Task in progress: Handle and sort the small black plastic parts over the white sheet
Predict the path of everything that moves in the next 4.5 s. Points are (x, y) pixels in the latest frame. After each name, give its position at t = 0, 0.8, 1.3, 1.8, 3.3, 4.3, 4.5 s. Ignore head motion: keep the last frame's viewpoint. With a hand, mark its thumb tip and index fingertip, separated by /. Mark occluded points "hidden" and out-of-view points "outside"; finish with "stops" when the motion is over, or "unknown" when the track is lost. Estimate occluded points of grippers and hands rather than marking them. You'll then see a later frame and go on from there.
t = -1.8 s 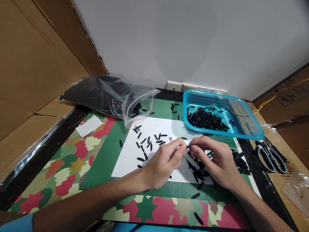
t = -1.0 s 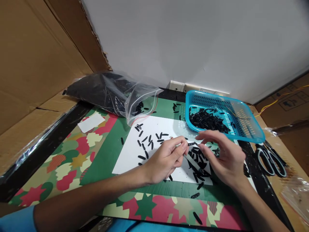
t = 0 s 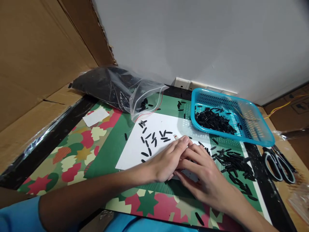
small black plastic part: hidden hidden (203, 142) (196, 143) (194, 140) (195, 141) (197, 141)
left hand: (191, 137)/(195, 149) (190, 137)/(191, 149) (198, 143)/(197, 151) (196, 140)/(191, 149) (192, 136)/(191, 144) (193, 139)/(189, 146) (197, 141)/(191, 147)
right hand: (177, 171)/(173, 172) (181, 170)/(173, 169) (207, 141)/(206, 140) (200, 142)/(199, 145) (197, 143)/(198, 141) (198, 143)/(199, 142) (200, 141)/(201, 142)

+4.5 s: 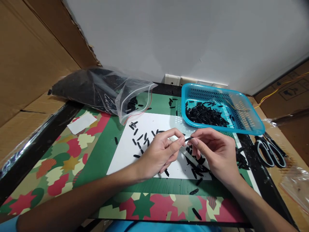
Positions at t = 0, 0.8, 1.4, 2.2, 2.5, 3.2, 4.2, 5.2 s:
small black plastic part: (188, 139) (188, 143) (186, 140) (185, 145) (186, 145) (187, 148) (187, 144) (185, 145)
left hand: (187, 139)/(183, 146) (189, 142)/(186, 150) (187, 142)/(183, 141) (186, 142)/(182, 146) (188, 143)/(184, 146) (189, 146)/(187, 149) (188, 140)/(185, 144) (188, 144)/(185, 146)
right hand: (190, 139)/(192, 139) (191, 139)/(191, 142) (189, 145)/(190, 144) (187, 147)/(185, 155) (189, 145)/(187, 157) (190, 149)/(191, 159) (189, 142)/(190, 155) (186, 143)/(187, 156)

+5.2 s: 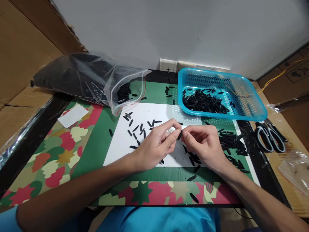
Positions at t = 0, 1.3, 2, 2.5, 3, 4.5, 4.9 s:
handful of small black plastic parts: hidden (157, 154) (156, 157) (156, 158) (158, 159) (155, 159) (155, 160)
right hand: (180, 133)/(183, 146) (186, 134)/(184, 135) (189, 136)/(184, 140) (190, 135)/(184, 138) (191, 135)/(183, 140) (187, 138)/(186, 138) (189, 138)/(186, 140)

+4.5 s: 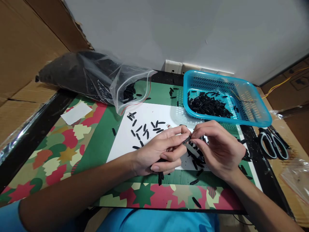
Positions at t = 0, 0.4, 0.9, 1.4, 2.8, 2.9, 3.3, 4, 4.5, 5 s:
small black plastic part: (187, 140) (188, 142) (188, 143) (187, 142) (182, 134) (183, 135) (185, 138) hidden hidden hidden
handful of small black plastic parts: (161, 160) (161, 162) (161, 164) (162, 163) (158, 157) (159, 157) (159, 158) (158, 158) (156, 154) (159, 161)
left hand: (187, 134)/(187, 140) (188, 135)/(187, 143) (187, 136)/(187, 144) (187, 134)/(185, 143) (183, 129)/(183, 133) (184, 130)/(184, 134) (187, 132)/(187, 137) (180, 127)/(182, 138) (176, 123)/(177, 132) (184, 127)/(181, 143)
right hand: (193, 140)/(193, 140) (195, 140)/(194, 142) (193, 142)/(194, 143) (195, 140)/(192, 142) (197, 137)/(197, 141) (194, 138)/(195, 140) (190, 141)/(191, 136) (213, 116)/(214, 111) (174, 165)/(162, 165) (195, 140)/(194, 140)

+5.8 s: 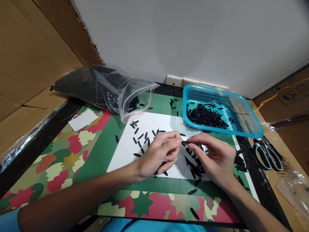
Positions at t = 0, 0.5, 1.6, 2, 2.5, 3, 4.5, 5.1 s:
handful of small black plastic parts: (161, 166) (161, 166) (162, 166) (161, 164) hidden hidden (170, 157) (169, 156)
left hand: (184, 137)/(175, 150) (182, 138)/(174, 153) (183, 136)/(173, 153) (179, 133)/(175, 148) (178, 133)/(182, 142) (176, 132)/(184, 142) (188, 139)/(180, 150) (185, 137)/(181, 150)
right hand: (190, 146)/(188, 144) (190, 146)/(188, 147) (188, 147)/(188, 152) (215, 121)/(220, 114) (174, 161)/(169, 162) (169, 170)/(170, 172) (193, 145)/(193, 146) (194, 145)/(194, 146)

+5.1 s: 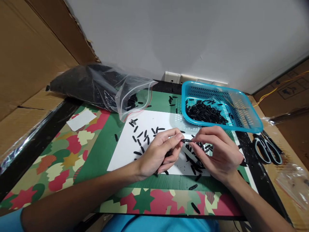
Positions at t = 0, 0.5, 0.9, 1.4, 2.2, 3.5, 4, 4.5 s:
left hand: (184, 134)/(180, 147) (184, 135)/(181, 147) (187, 137)/(181, 146) (185, 136)/(180, 142) (187, 142)/(181, 145) (180, 130)/(184, 130) (183, 133)/(185, 140) (184, 134)/(179, 149)
right hand: (193, 142)/(193, 143) (193, 142)/(192, 142) (193, 142)/(191, 141) (193, 141)/(194, 142) (191, 142)/(192, 142) (173, 156)/(171, 160) (185, 142)/(185, 145) (188, 136)/(188, 142)

